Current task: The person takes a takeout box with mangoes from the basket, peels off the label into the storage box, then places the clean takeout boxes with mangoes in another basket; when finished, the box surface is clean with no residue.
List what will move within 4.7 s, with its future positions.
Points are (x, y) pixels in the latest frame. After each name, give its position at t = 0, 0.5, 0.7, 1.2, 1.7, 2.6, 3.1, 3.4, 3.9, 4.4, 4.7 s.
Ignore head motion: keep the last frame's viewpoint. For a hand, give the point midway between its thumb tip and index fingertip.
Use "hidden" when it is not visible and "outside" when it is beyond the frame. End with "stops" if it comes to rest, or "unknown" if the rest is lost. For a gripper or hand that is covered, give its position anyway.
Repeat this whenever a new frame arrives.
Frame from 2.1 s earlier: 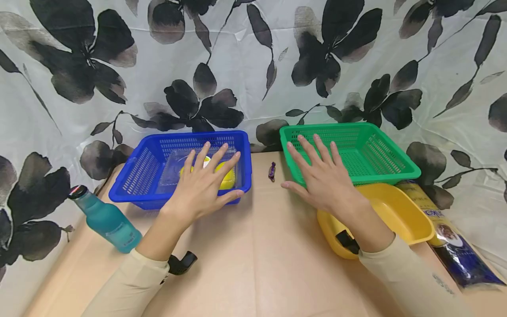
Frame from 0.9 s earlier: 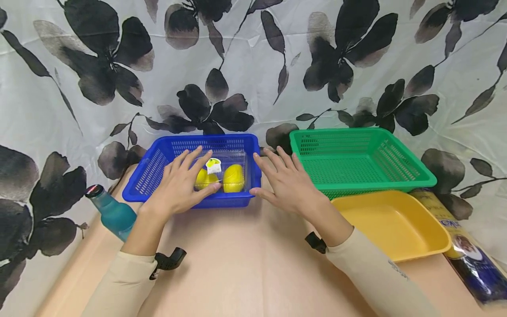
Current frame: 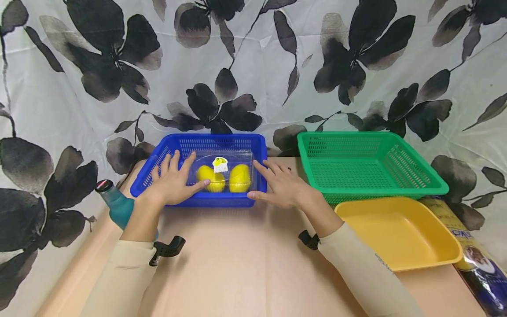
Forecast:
clear plastic takeout box with mangoes: (219, 173) (219, 173) (219, 173) (219, 172) (215, 170) (212, 162) (215, 158) (223, 160) (248, 176) (271, 194) (277, 204)
white and yellow mango label: (220, 165) (220, 165) (220, 165) (221, 164) (221, 162) (219, 154) (219, 145) (228, 147) (253, 163) (277, 182) (283, 192)
left hand: (198, 167) (197, 168) (198, 170) (197, 166) (194, 158) (188, 149) (175, 146) (180, 149) (206, 162) (229, 178) (233, 190)
right hand: (249, 178) (251, 177) (252, 177) (254, 178) (253, 178) (259, 178) (279, 177) (290, 177) (305, 190) (317, 206) (324, 213)

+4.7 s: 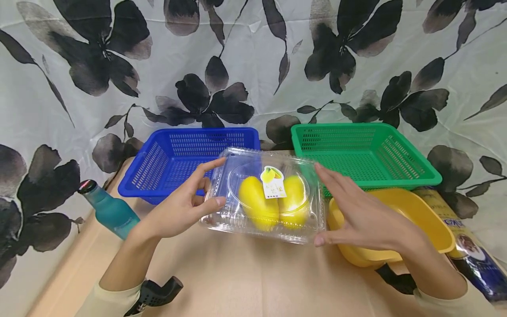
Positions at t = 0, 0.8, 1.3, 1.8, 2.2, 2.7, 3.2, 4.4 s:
clear plastic takeout box with mangoes: (268, 195) (284, 228) (281, 240) (280, 243) (276, 239) stops
white and yellow mango label: (273, 183) (287, 211) (282, 222) (280, 227) (275, 225) (275, 225) (275, 228) (271, 222)
left hand: (222, 181) (231, 227) (229, 239) (233, 246) (234, 242) stops
right hand: (315, 203) (331, 226) (325, 236) (320, 240) (315, 238) (304, 233) (273, 234) (276, 235)

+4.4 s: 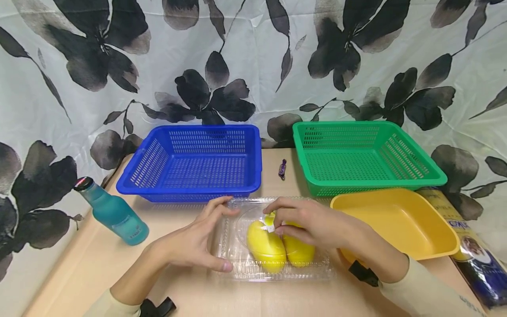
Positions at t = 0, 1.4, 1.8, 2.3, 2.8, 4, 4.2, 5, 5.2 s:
white and yellow mango label: (271, 222) (302, 209) (320, 204) (345, 200) (356, 204) (367, 223) (368, 227) (365, 223) (366, 220)
right hand: (276, 236) (316, 214) (333, 208) (354, 202) (364, 206) (374, 230) (369, 230) (361, 221) (357, 218)

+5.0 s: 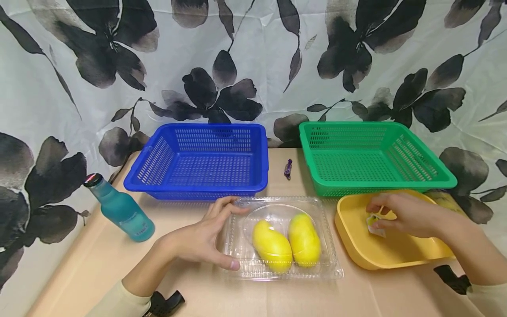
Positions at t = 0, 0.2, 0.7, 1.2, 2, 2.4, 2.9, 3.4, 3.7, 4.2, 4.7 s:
clear plastic takeout box with mangoes: (281, 239) (281, 239) (282, 239) (282, 239) (282, 238) (282, 238) (282, 240) (282, 241) (284, 243) (286, 237) (298, 221)
right hand: (369, 223) (365, 220) (353, 222) (331, 225) (310, 231) (312, 233) (316, 241) (315, 243) (318, 244) (329, 239) (344, 225)

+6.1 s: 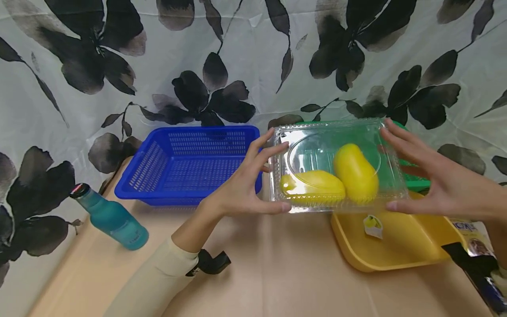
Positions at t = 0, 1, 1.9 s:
clear plastic takeout box with mangoes: (337, 166) (357, 147) (354, 153)
left hand: (287, 175) (315, 149) (322, 151)
right hand: (385, 171) (398, 148) (385, 143)

